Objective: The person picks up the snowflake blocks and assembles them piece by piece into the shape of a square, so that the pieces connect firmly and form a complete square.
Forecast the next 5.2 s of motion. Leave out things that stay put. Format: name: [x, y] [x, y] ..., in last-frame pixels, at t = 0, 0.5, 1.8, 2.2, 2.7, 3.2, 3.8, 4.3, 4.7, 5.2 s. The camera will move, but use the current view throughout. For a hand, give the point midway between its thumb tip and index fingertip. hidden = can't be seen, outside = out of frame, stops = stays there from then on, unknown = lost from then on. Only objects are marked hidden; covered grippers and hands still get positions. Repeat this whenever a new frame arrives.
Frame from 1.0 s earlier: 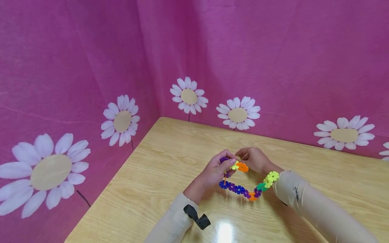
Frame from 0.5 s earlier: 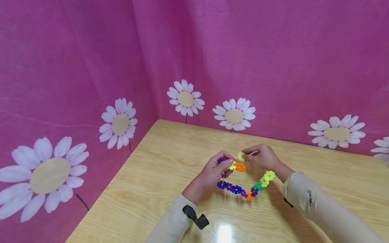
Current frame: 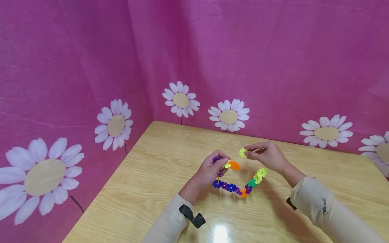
multicolored snowflake block assembly: [232, 188] [233, 188] [236, 188] [238, 187] stops
yellow snowflake block: [243, 153] [249, 161] [247, 169] [247, 168] [247, 169] [246, 171] [247, 166] stops
right hand: [245, 150] [251, 158] [251, 165] [250, 164] [249, 165] [248, 166] [257, 160] [268, 163] [265, 165] [258, 166]

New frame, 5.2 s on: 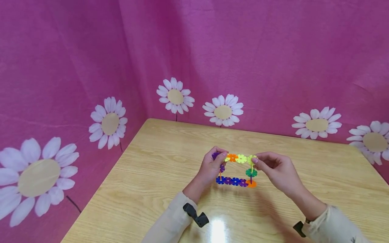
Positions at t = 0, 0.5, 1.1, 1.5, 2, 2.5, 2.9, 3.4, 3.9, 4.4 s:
multicolored snowflake block assembly: [235, 182] [234, 182] [238, 187] [242, 186] [240, 185] [239, 184] [239, 185] [239, 185] [238, 185] [240, 189]

